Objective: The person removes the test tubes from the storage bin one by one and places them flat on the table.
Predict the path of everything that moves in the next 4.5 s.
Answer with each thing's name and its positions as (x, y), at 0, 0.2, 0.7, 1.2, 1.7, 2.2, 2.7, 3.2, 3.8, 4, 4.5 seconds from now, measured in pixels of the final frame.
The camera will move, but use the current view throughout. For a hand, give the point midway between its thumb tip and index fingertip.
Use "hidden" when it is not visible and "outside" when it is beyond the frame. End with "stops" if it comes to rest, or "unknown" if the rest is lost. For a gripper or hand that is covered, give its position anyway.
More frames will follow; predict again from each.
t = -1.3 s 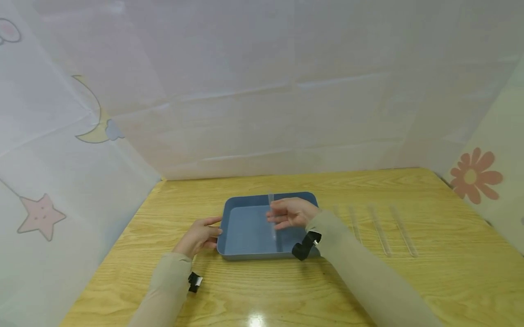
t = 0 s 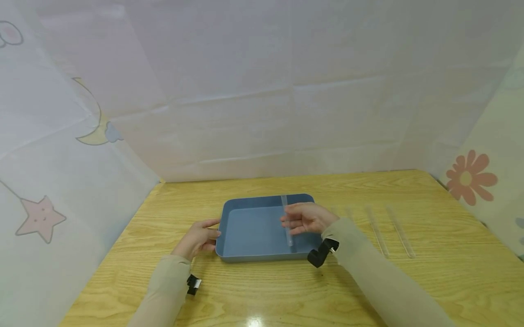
clear test tube: (287, 221) (289, 221) (294, 221) (303, 221) (310, 221) (319, 221) (330, 222) (341, 222) (355, 224) (358, 224) (370, 224)
right hand: (291, 210) (293, 210) (298, 209) (306, 210) (314, 209) (323, 210) (333, 210) (343, 209) (358, 209) (362, 210) (371, 209)

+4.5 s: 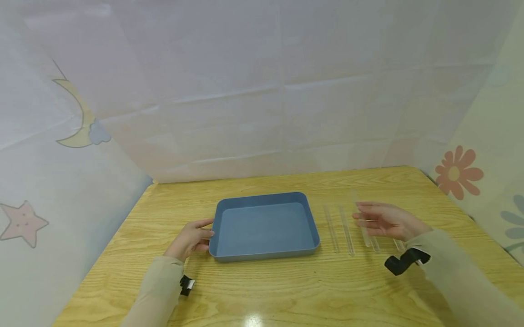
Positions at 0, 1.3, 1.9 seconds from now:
clear test tube: (362, 221) (389, 224) hidden
right hand: (363, 206) (393, 208) unknown

